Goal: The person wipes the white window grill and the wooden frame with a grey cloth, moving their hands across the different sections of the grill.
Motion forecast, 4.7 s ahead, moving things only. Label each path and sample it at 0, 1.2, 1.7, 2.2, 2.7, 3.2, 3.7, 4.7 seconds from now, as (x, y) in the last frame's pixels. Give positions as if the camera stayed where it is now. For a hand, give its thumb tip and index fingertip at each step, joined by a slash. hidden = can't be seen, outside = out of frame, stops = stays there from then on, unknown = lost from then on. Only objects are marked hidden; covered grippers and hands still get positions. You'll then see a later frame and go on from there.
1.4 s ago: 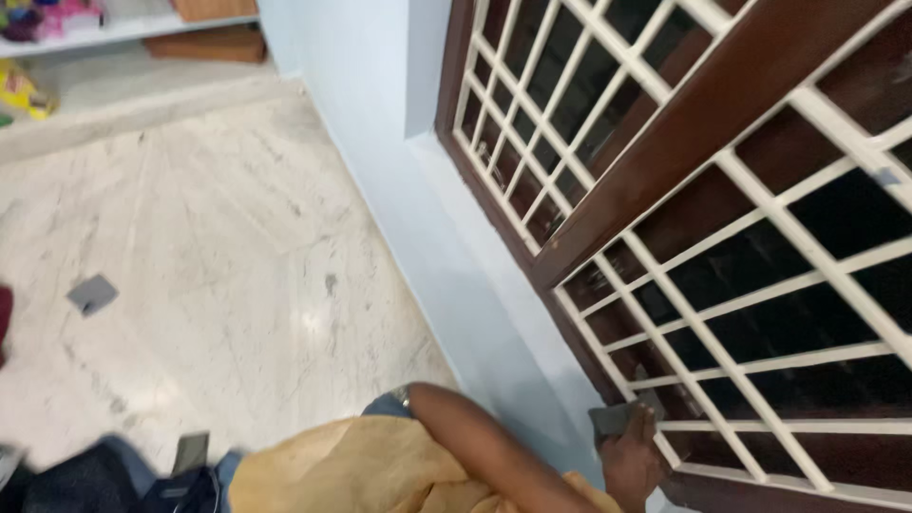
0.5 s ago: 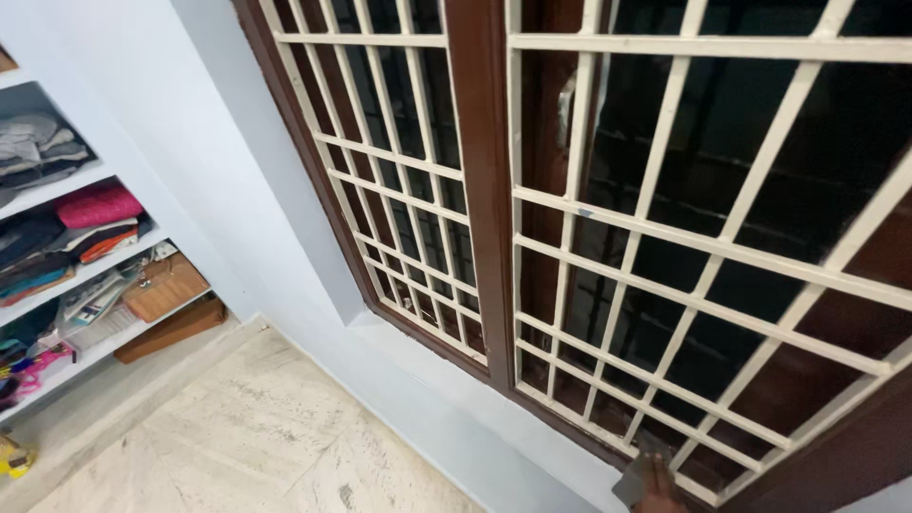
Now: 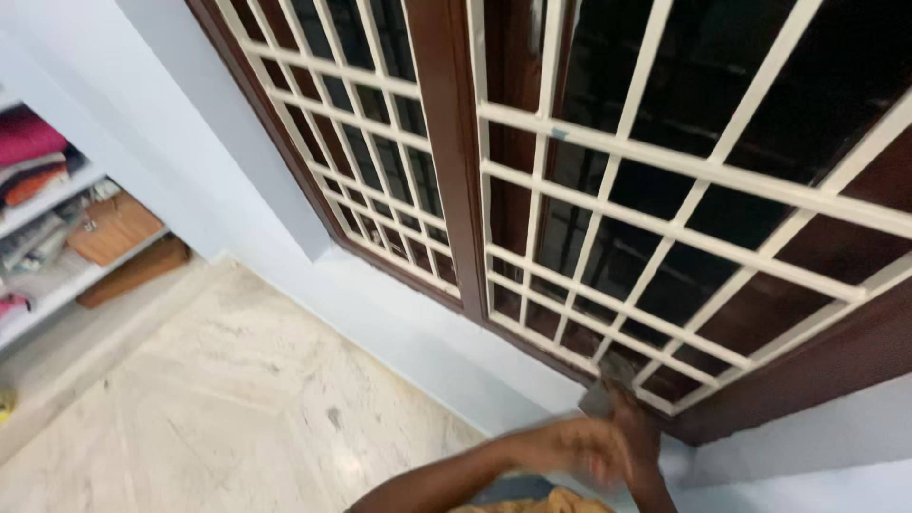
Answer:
grey cloth: (604, 390) (530, 235) (530, 221) (498, 269) (518, 188) (537, 204) (515, 243) (584, 247)
right hand: (610, 410)/(611, 377) (699, 259)/(702, 251) (695, 262)/(698, 257) (685, 257)/(689, 251) (694, 260)/(702, 254) (695, 263)/(701, 257) (696, 270)/(702, 262) (683, 269)/(689, 263)

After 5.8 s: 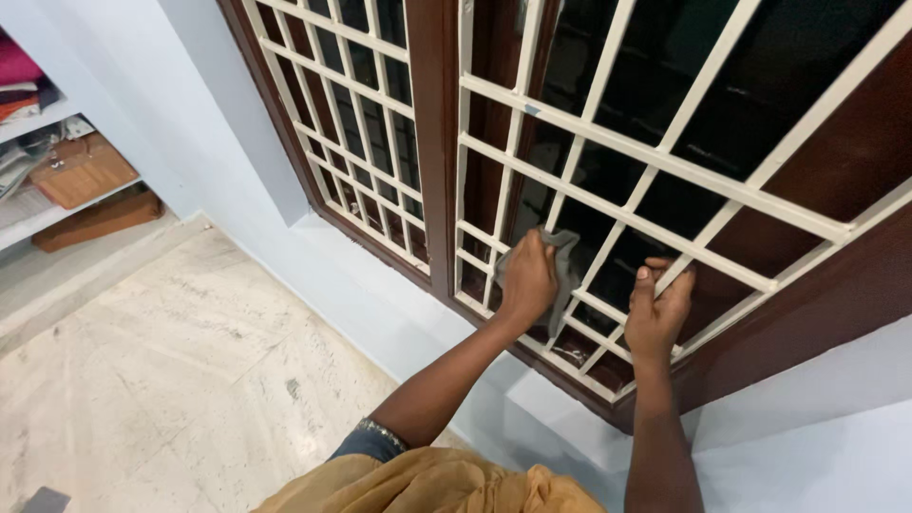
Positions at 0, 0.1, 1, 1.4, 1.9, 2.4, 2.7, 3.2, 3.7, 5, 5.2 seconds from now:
grey cloth: (550, 271) (553, 262) (534, 255) (526, 252) (538, 260) (538, 279) (550, 280) (514, 284) (486, 238) (464, 183) (455, 167)
left hand: (551, 245)/(544, 233) (552, 236)/(546, 209) (543, 228)/(543, 236) (565, 266)/(532, 243) (564, 203)/(559, 207) (564, 222)/(562, 233) (565, 252)/(542, 238) (482, 252)/(495, 253) (491, 236)/(501, 204) (451, 165)/(451, 148) (453, 142)/(423, 119)

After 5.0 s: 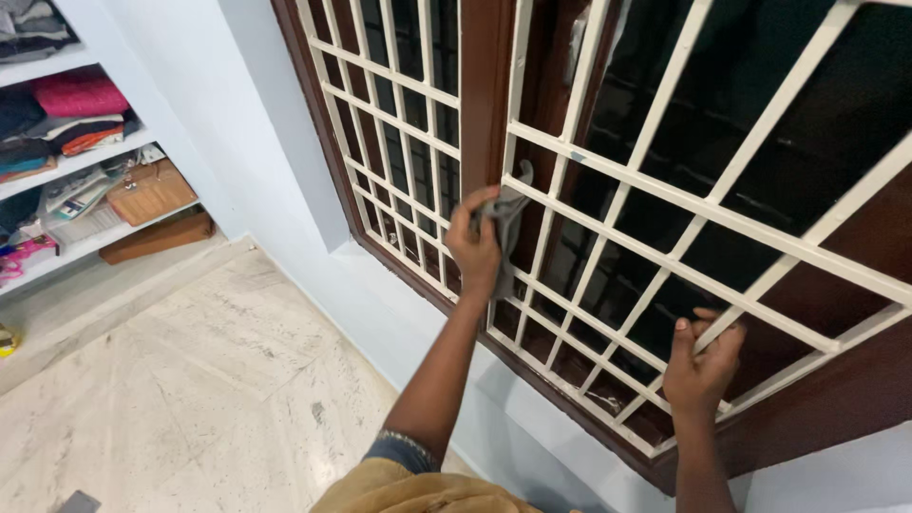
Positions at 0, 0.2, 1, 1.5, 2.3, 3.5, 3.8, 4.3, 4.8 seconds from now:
grey cloth: (503, 225) (495, 209) (502, 265) (499, 227) (526, 305) (549, 302) (534, 246) (506, 268) (539, 253)
left hand: (491, 208)/(492, 192) (494, 186)/(466, 164) (502, 250)/(446, 219) (502, 207)/(449, 170) (522, 268)/(458, 272) (540, 265)/(531, 257) (525, 218)/(503, 214) (550, 209)/(550, 197) (536, 227)/(547, 253)
right hand: (683, 320)/(700, 315) (682, 327)/(700, 319) (677, 334)/(699, 327) (681, 328)/(705, 321) (673, 326)/(699, 311) (675, 332)/(709, 309) (669, 332)/(701, 310) stops

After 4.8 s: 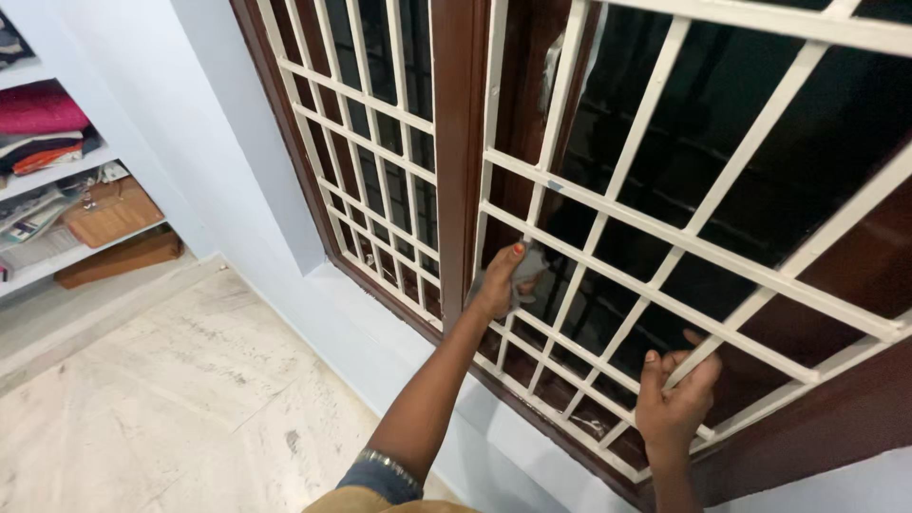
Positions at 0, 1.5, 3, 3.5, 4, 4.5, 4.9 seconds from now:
grey cloth: (522, 271) (592, 302) (566, 337) (570, 333) (639, 329) (623, 369) (597, 373)
left hand: (518, 244)/(530, 270) (583, 291)/(572, 270) (585, 401)/(592, 381) (592, 354)/(594, 336) (639, 308)/(641, 301) (620, 344)/(614, 331) (584, 373)/(594, 354)
right hand: (652, 354)/(687, 334) (666, 359)/(702, 338) (655, 358)/(688, 336) (654, 361)/(686, 336) (650, 375)/(683, 336) (652, 357)/(683, 325) (650, 365)/(683, 332)

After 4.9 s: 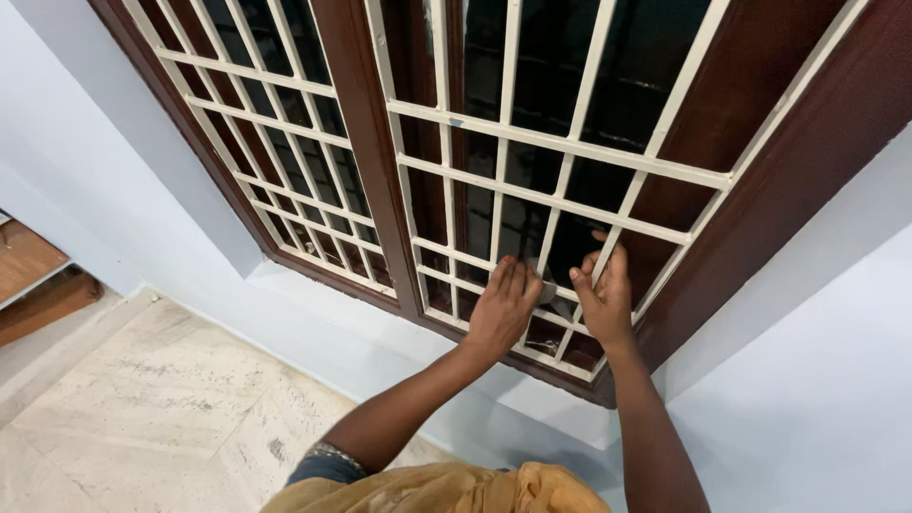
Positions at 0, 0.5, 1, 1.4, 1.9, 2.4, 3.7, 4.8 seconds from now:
grey cloth: (533, 288) (510, 307) (511, 316) (557, 393) (573, 278) (584, 273) (583, 298) (498, 290)
left hand: (523, 291)/(527, 271) (480, 328)/(493, 314) (476, 347)/(476, 320) (510, 377)/(511, 360) (500, 208)/(501, 213) (502, 209)/(499, 206) (458, 220)/(438, 203) (464, 221)/(458, 193)
right hand: (573, 269)/(593, 234) (575, 275)/(595, 241) (532, 360)/(578, 320) (603, 400)/(599, 377) (616, 252)/(618, 246) (631, 253)/(631, 247) (585, 274)/(600, 260) (487, 297)/(481, 274)

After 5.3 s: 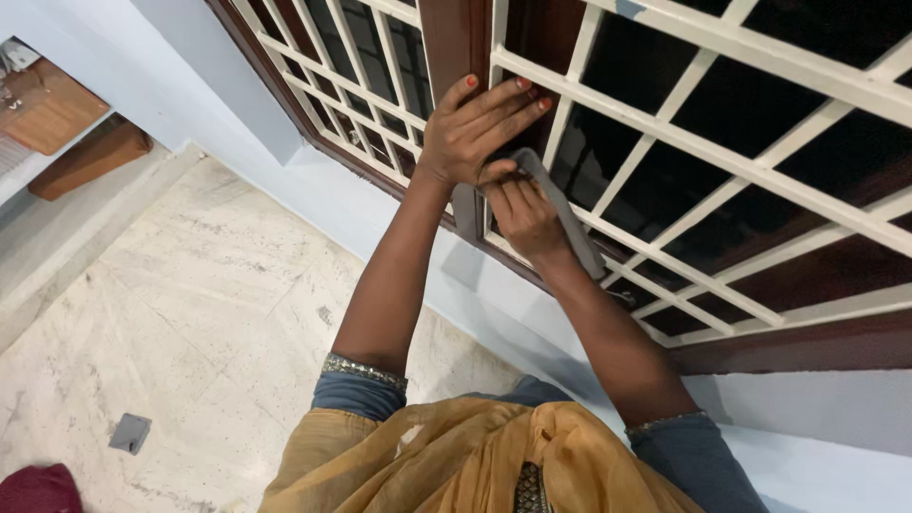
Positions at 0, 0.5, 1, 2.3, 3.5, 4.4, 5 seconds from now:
grey cloth: (553, 207) (617, 245) (701, 301) (731, 247) (872, 277) (781, 267) (736, 257)
left hand: (520, 168)/(543, 101) (540, 145)/(538, 112) (570, 128)/(567, 104) (561, 125)/(559, 129) (564, 125)/(567, 120) (560, 121)/(562, 120) (561, 129)/(560, 132)
right hand: (491, 186)/(491, 173) (572, 241)/(569, 220) (685, 287)/(683, 272) (817, 216)/(833, 183) (838, 310)/(857, 261) (888, 262)/(880, 203) (837, 266)/(827, 216)

